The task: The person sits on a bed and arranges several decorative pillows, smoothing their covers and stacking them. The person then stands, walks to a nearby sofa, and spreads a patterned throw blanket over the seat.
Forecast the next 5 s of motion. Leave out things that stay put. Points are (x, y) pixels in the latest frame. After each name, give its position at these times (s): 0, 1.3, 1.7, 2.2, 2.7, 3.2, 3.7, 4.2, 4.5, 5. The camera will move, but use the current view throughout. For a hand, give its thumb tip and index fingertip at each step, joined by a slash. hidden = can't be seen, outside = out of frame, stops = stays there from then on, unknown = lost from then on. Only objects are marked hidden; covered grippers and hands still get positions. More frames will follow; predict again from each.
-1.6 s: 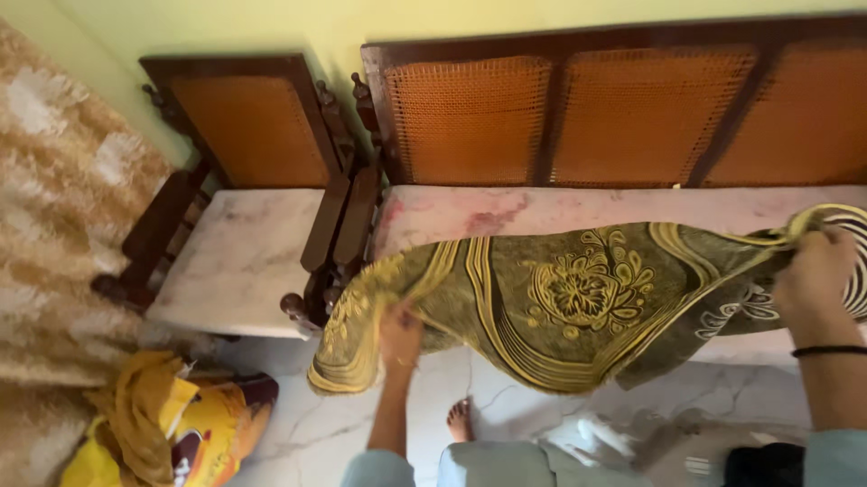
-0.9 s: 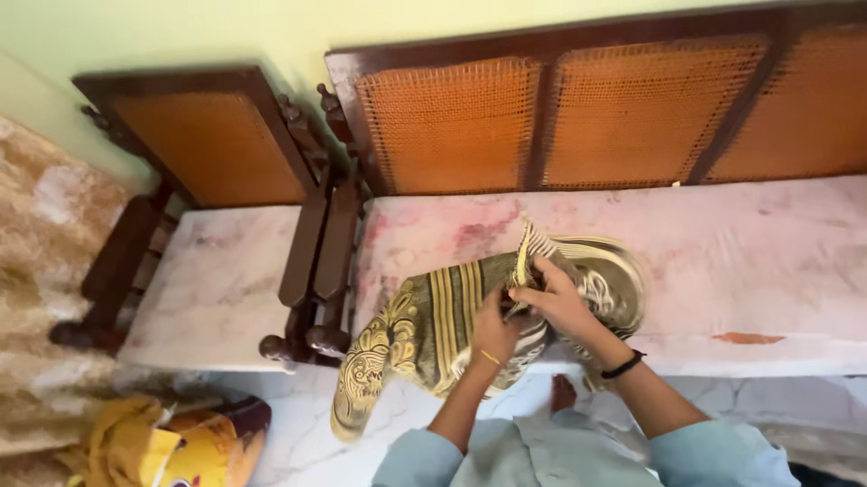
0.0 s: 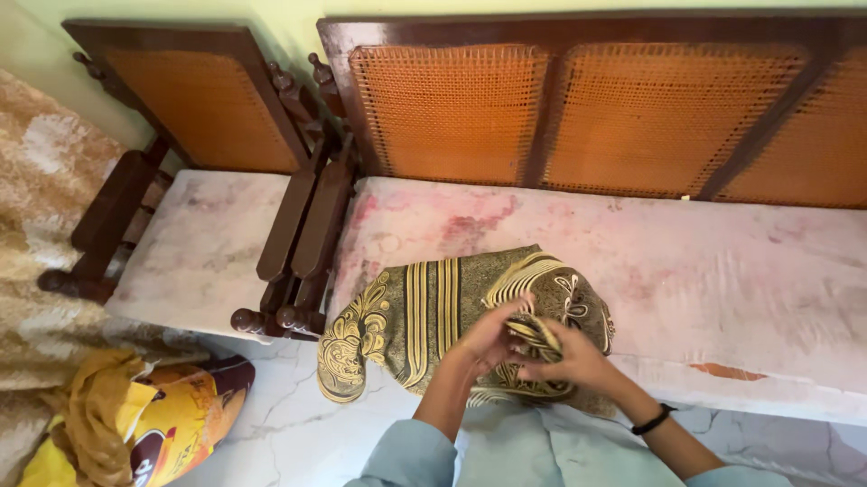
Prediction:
olive-brown patterned sofa cover: (467, 318) (511, 266) (596, 178) (542, 235) (609, 304) (589, 340) (560, 336) (605, 313) (631, 302) (643, 252)
left hand: (521, 301)/(531, 314) (307, 196)/(340, 178) (322, 87)/(350, 80) (384, 262)/(388, 269) (490, 343)/(491, 339) (428, 316)/(442, 318) (461, 213)/(464, 218) (456, 356)/(472, 338) (491, 284)/(504, 238) (480, 223)/(487, 211)
right hand: (528, 374)/(523, 332) (770, 143)/(761, 126) outside (672, 326)/(674, 306) (563, 346)/(565, 339) (528, 357)/(521, 352) (502, 389)/(498, 377) (509, 272)/(514, 279) (520, 269)/(531, 253) (529, 257)/(541, 234)

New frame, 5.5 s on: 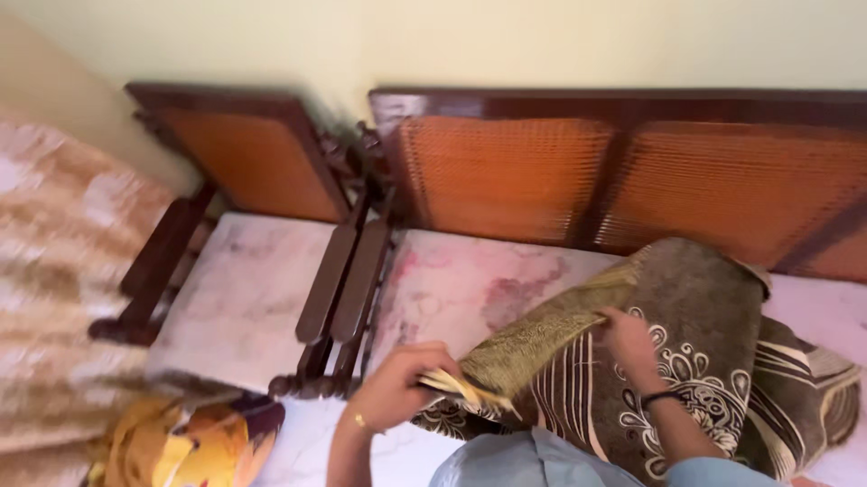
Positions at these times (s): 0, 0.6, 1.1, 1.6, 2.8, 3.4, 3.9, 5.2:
olive-brown patterned sofa cover: (657, 358) (509, 335) (512, 307) (536, 319) (585, 321) (610, 321) (576, 338) (477, 393)
left hand: (431, 396)/(457, 380) (335, 284)/(324, 281) (383, 256)/(377, 259) (389, 334)/(380, 300) (457, 397)/(453, 378) (465, 447)/(464, 435) (484, 385)/(466, 374) (443, 434)/(456, 396)
right hand: (598, 328)/(593, 313) (549, 293)/(559, 292) (560, 262)/(570, 254) (540, 336)/(550, 302) (522, 437)/(516, 406) (541, 425)/(550, 402) (534, 410)/(526, 413) outside/(583, 483)

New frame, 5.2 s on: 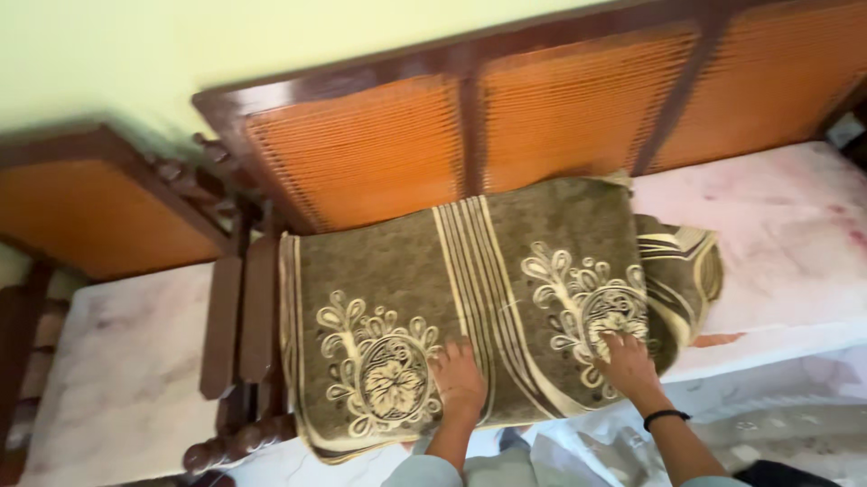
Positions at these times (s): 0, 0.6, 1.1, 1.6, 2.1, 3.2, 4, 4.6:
olive-brown patterned sofa cover: (488, 311) (488, 311) (453, 321) (450, 296) (435, 310) (387, 320) (515, 256) (534, 232)
left hand: (471, 373)/(462, 334) (482, 341)/(468, 296) (508, 341)/(484, 299) (596, 355)/(593, 316) (571, 313)/(546, 281) (495, 311)/(490, 288) (510, 302)/(507, 289) (587, 248)/(593, 246)
right hand: (593, 362)/(603, 335) (620, 365)/(635, 338) (625, 323)/(635, 304) (618, 302)/(616, 310) (566, 342)/(565, 331) (547, 338)/(542, 332) (696, 29)/(683, 19) (744, 126)/(734, 122)

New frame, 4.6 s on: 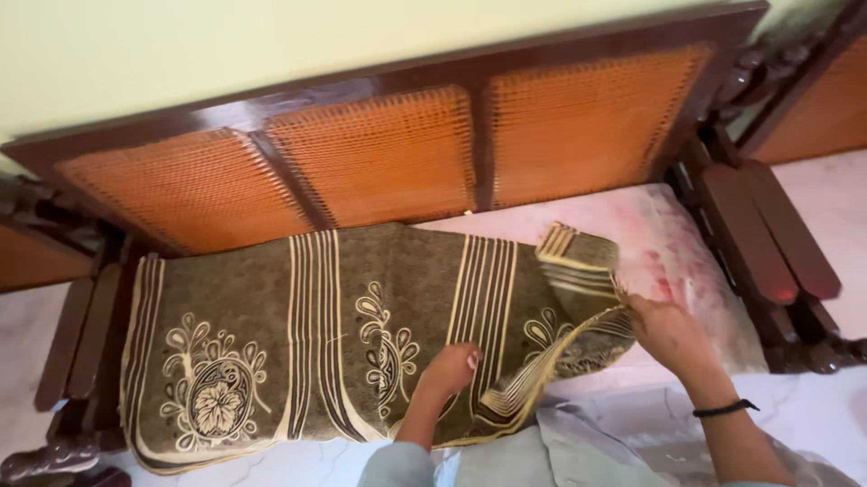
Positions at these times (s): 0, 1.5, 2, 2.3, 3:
olive-brown patterned sofa cover: (373, 331) (420, 254) (415, 265) (418, 263) (438, 261)
left hand: (469, 359)/(477, 359) (610, 321)/(569, 283) (609, 324)/(616, 306) (617, 319)/(624, 303) (647, 322)/(650, 297)
right hand: (634, 315)/(630, 306) (609, 299)/(602, 294) (630, 245)/(627, 246) (628, 229)/(630, 211) (657, 178)/(655, 140)

